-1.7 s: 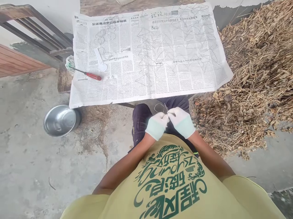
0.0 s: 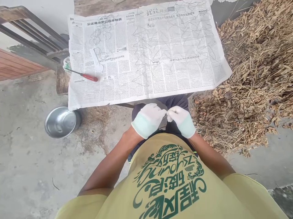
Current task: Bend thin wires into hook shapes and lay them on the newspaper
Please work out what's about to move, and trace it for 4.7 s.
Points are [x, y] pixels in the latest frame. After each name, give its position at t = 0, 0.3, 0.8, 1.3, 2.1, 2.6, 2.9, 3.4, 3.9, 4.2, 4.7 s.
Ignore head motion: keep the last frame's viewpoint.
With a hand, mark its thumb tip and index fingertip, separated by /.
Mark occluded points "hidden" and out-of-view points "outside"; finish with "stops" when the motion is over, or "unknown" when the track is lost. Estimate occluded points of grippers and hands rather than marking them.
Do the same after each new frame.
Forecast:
thin metal wire: [165, 116] [165, 116] [166, 118] [165, 121] [163, 121] [163, 115] [165, 110] [166, 109] [167, 109] [166, 110] [167, 114]
left hand: [161, 116]/[163, 119] [162, 114]/[160, 118] [163, 114]/[161, 119] [162, 115]/[160, 120] [162, 113]/[160, 121] [157, 102]/[158, 101] [162, 107]/[164, 109] [164, 109]/[163, 116] [165, 114]/[167, 111] [166, 115]/[163, 120] [163, 120]/[161, 126]
right hand: [171, 113]/[169, 117] [167, 115]/[165, 119] [170, 116]/[170, 120] [169, 117]/[169, 121] [169, 115]/[168, 120] [174, 110]/[172, 112] [173, 108]/[171, 110] [171, 107]/[167, 109] [171, 109]/[166, 109] stops

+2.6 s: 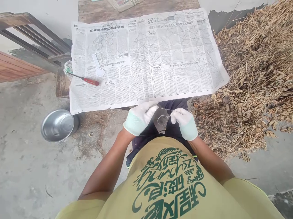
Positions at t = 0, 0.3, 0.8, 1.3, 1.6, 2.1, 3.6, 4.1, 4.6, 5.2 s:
thin metal wire: [163, 119] [165, 114] [165, 113] [167, 113] [166, 114] [167, 118] [166, 123] [166, 124] [167, 123] [170, 108]
left hand: [157, 106]/[158, 105] [162, 111]/[164, 113] [164, 113]/[163, 119] [165, 118]/[167, 115] [166, 119]/[162, 124] [163, 123]/[160, 129] [154, 131]/[152, 134] [151, 131]/[148, 136] [153, 130]/[152, 135] [161, 121]/[159, 128]
right hand: [174, 114]/[172, 116] [173, 112]/[171, 114] [171, 111]/[167, 113] [171, 113]/[166, 113] [170, 114]/[166, 113] [171, 114]/[167, 114] [169, 114]/[166, 114] [168, 115]/[165, 115] [169, 113]/[166, 113] [165, 119]/[165, 124]

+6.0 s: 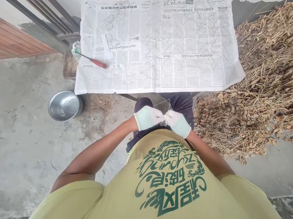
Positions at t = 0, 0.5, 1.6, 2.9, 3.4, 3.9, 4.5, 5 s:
thin metal wire: [168, 102] [172, 102] [175, 104] [170, 110] [169, 107] [165, 108] stops
left hand: [162, 118]/[159, 123] [164, 116]/[159, 122] [161, 113]/[162, 109] [158, 109]/[161, 113] [162, 112]/[163, 111] [162, 113]/[162, 113] [162, 116]/[163, 115] [161, 117]/[161, 121]
right hand: [166, 115]/[168, 122] [168, 114]/[169, 120] [169, 112]/[170, 121] [163, 120]/[168, 129] [165, 117]/[168, 127] [172, 110]/[170, 111] [173, 109]/[168, 108] [172, 113]/[167, 111]

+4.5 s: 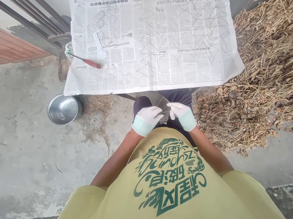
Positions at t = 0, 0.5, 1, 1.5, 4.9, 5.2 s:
left hand: [161, 114]/[162, 113] [160, 115]/[160, 119] [159, 113]/[158, 117] [146, 110]/[148, 106] [109, 2]/[108, 5] outside/[90, 0]
right hand: [172, 107]/[167, 106] [171, 110]/[165, 108] [168, 110]/[163, 108] [169, 107]/[163, 105] [184, 106]/[183, 106] [184, 105]/[182, 106]

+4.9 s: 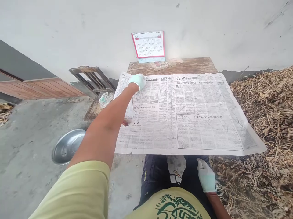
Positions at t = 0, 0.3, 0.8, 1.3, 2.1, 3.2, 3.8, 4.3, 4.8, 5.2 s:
thin metal wire: hidden hidden hidden [146, 123] [179, 157] [181, 166] [178, 165] [179, 173] [177, 173] [175, 171]
left hand: [146, 81]/[145, 83] [135, 79]/[135, 83] [130, 83]/[127, 88] [150, 118]/[145, 126] [175, 156]/[169, 157] [181, 167]/[181, 170] [174, 160]/[177, 161] [175, 172]/[173, 175] [173, 170]/[172, 172] [176, 175]/[174, 177]
right hand: [199, 161]/[197, 160] [199, 161]/[196, 159] [198, 161]/[194, 159] [195, 167]/[187, 165] [195, 159]/[189, 164] [177, 162]/[178, 174] [183, 164]/[180, 167] [187, 163]/[182, 162] [186, 166]/[183, 168] [189, 166]/[186, 170]

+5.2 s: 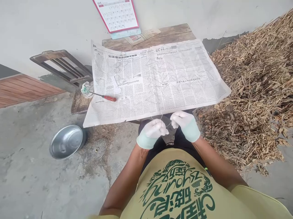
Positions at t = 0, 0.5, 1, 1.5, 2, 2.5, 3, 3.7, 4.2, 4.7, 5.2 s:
thin metal wire: [163, 122] [161, 121] [160, 117] [161, 121] [157, 118] [159, 120] [162, 121] [162, 128] [163, 121] [159, 121] [160, 122]
left hand: [162, 123]/[162, 128] [162, 125]/[162, 130] [163, 127]/[162, 133] [167, 129]/[167, 134] [163, 126]/[165, 131] [166, 128]/[167, 132] [160, 122]/[159, 118] [163, 122]/[163, 125] [170, 128]/[169, 133] [164, 125]/[165, 126] [163, 125]/[164, 125]
right hand: [173, 117]/[171, 120] [171, 115]/[168, 119] [168, 115]/[166, 120] [166, 114]/[169, 122] [166, 117]/[165, 122] [166, 121]/[163, 123] [167, 123]/[163, 125] [165, 130]/[165, 134] [169, 123]/[166, 124] [169, 124]/[167, 129] [169, 127]/[169, 133]

